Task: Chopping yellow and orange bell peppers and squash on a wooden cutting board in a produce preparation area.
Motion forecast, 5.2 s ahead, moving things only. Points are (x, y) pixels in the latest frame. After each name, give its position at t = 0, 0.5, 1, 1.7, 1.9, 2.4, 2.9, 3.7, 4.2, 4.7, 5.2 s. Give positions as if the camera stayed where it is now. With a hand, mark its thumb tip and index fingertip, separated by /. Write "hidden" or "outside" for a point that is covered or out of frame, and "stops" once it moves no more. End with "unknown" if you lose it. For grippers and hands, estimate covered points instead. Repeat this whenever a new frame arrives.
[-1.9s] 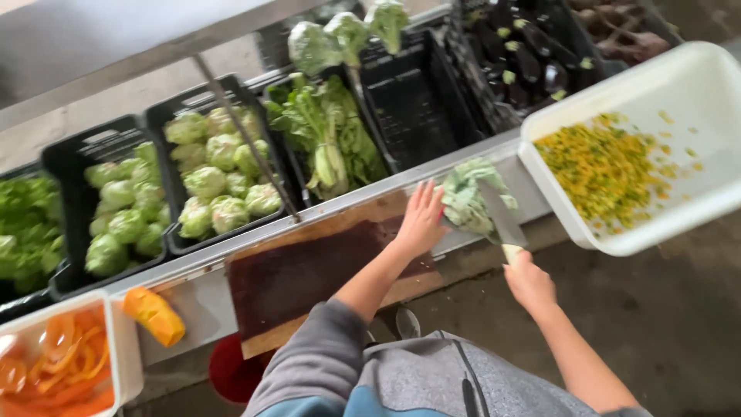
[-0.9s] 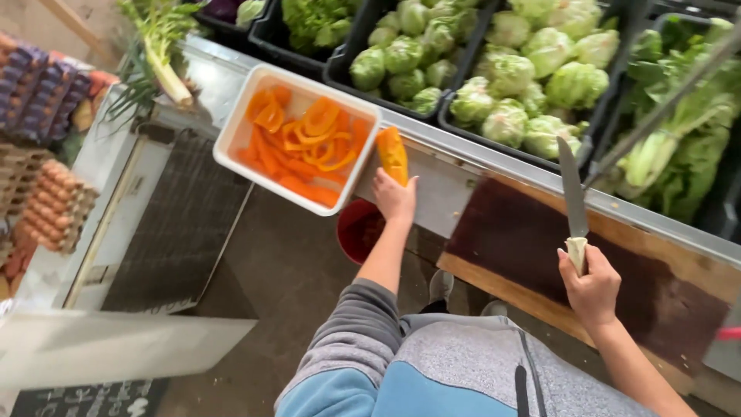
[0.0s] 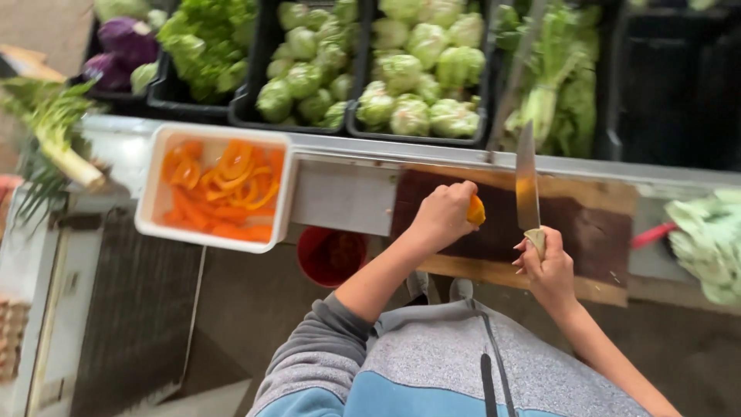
large kitchen knife with pale handle: (529, 199) (537, 222) (523, 221) (573, 220) (588, 214) (601, 211) (575, 218) (577, 224) (565, 219) (561, 215) (561, 227)
peeled orange squash chunk: (474, 210) (530, 225) (523, 225) (534, 228) (552, 222) (549, 222) (544, 228) (546, 242) (546, 240) (541, 236) (541, 233)
left hand: (476, 228)/(475, 192) (499, 248)/(491, 219) (503, 260)/(488, 212) (531, 245)/(532, 205) (551, 239)/(550, 198) (560, 235)/(552, 194) (549, 248)/(540, 202) (537, 247)/(601, 192) (536, 247)/(549, 230) stops
right hand: (529, 240)/(533, 231) (546, 268)/(552, 259) (534, 264)/(545, 256) (577, 266)/(578, 262) (587, 267)/(592, 261) (599, 268)/(607, 261) (588, 265)/(596, 258) (585, 254)/(603, 245) (586, 255)/(603, 245) (582, 259)/(603, 257) (576, 271)/(599, 271)

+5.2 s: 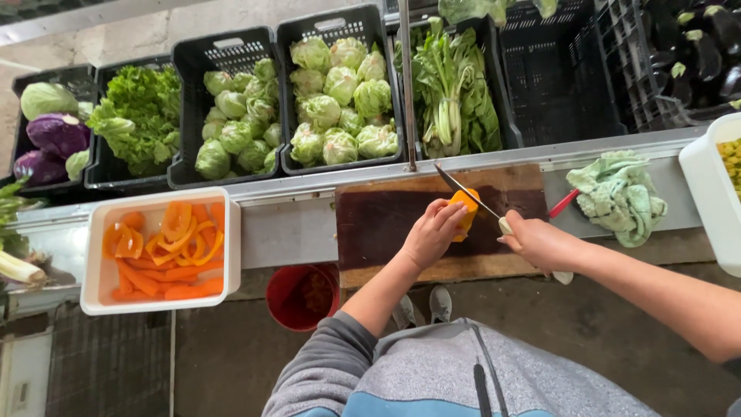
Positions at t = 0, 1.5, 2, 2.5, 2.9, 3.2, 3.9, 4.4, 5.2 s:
large kitchen knife with pale handle: (478, 203) (482, 238) (484, 247) (485, 229) (433, 211) (431, 215) (434, 216) (429, 210) (427, 210)
peeled orange squash chunk: (463, 212) (466, 214) (466, 217) (420, 223) (416, 217) stops
left hand: (462, 230)/(466, 205) (461, 232)/(465, 209) (479, 228)/(475, 182) (406, 203)/(380, 208) (379, 202)/(361, 187) (397, 160)/(395, 144) (399, 180)/(389, 168) (414, 231)/(395, 179) (413, 231)/(394, 183)
right hand: (500, 237)/(519, 232) (487, 267)/(495, 259) (488, 265)/(497, 264) (503, 256)/(508, 265) (457, 232)/(466, 225) (450, 230)/(461, 221) (452, 232)/(461, 223) (445, 227)/(455, 215) (445, 234)/(455, 221)

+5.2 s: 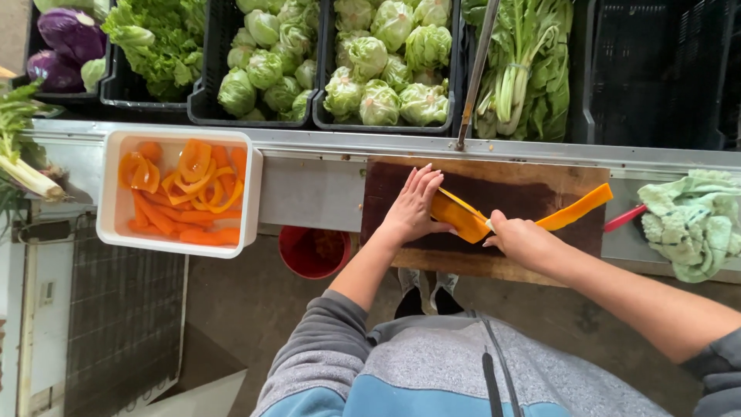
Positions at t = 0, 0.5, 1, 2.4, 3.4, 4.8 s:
large kitchen knife with pale handle: (472, 212) (469, 232) (464, 225) (463, 227) (480, 227) (467, 233)
peeled orange squash chunk: (457, 217) (453, 241) (452, 226) (449, 230) (443, 228) (455, 224)
left hand: (452, 232)/(441, 177) (458, 233)/(448, 185) (449, 234)/(433, 191) (450, 234)/(431, 190) (443, 237)/(418, 176) (444, 234)/(437, 182)
right hand: (488, 243)/(503, 231) (489, 259)/(495, 247) (489, 243)/(494, 241) (485, 234)/(491, 244) (496, 252)/(510, 246) (492, 258)/(504, 256)

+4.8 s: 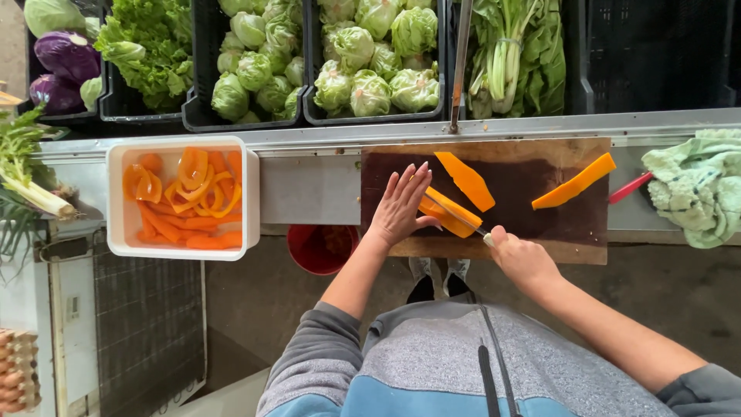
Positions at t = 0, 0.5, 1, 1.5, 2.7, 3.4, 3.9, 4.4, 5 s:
left hand: (439, 223)/(427, 171) (439, 217)/(427, 172) (438, 216)/(426, 172) (440, 217)/(423, 173) (444, 225)/(424, 180) (444, 218)/(426, 184) (444, 219)/(426, 184) (441, 222)/(423, 188) (443, 226)/(420, 173)
right hand: (490, 243)/(502, 241) (490, 241)/(503, 238) (489, 241)/(501, 236) (486, 238)/(497, 232) (487, 240)/(493, 239) (483, 237)/(491, 231) (485, 233)/(491, 228) (476, 237)/(487, 226) (477, 233)/(486, 227)

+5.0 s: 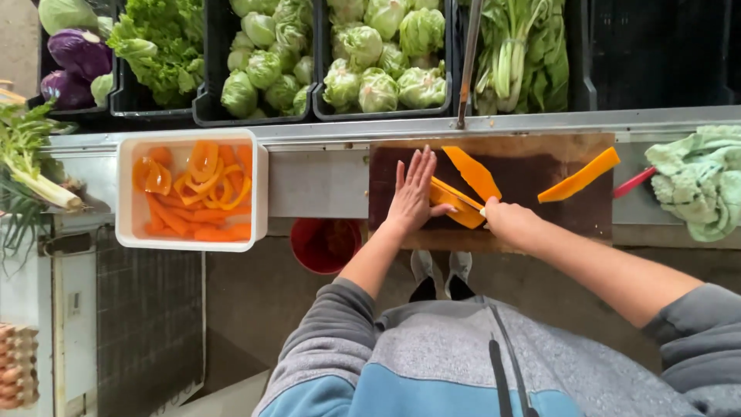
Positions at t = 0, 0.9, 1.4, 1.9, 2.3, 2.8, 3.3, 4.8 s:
large kitchen knife with pale handle: (468, 204) (467, 203) (472, 210) (470, 207) (469, 209) (466, 211) (470, 221) (475, 208)
left hand: (453, 216)/(434, 162) (438, 216)/(407, 161) (446, 214)/(442, 166) (443, 212)/(438, 165) (444, 213)/(438, 167) (444, 216)/(437, 170) (452, 218)/(442, 171) (472, 229)/(466, 184)
right hand: (486, 225)/(495, 220) (493, 230)/(508, 224) stops

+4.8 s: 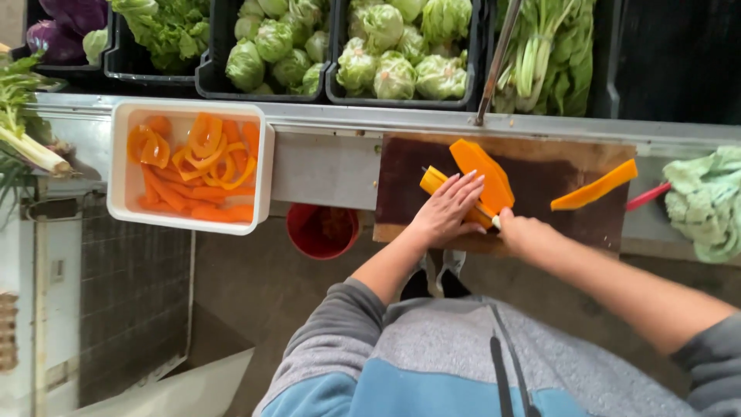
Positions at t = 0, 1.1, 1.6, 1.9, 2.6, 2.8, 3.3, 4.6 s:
large kitchen knife with pale handle: (482, 212) (473, 212) (474, 213) (475, 212) (470, 208) (471, 203) stops
left hand: (481, 233)/(478, 188) (453, 218)/(451, 166) (452, 221)/(460, 173) (458, 224)/(455, 171) (455, 229)/(454, 171) (457, 229)/(449, 170) stops
right hand: (499, 240)/(508, 230) (494, 239)/(509, 234) (495, 237)/(509, 232) (495, 235)/(509, 229) (493, 234)/(506, 228) (497, 229)/(506, 226) (492, 229)/(505, 224) (492, 221)/(499, 219)

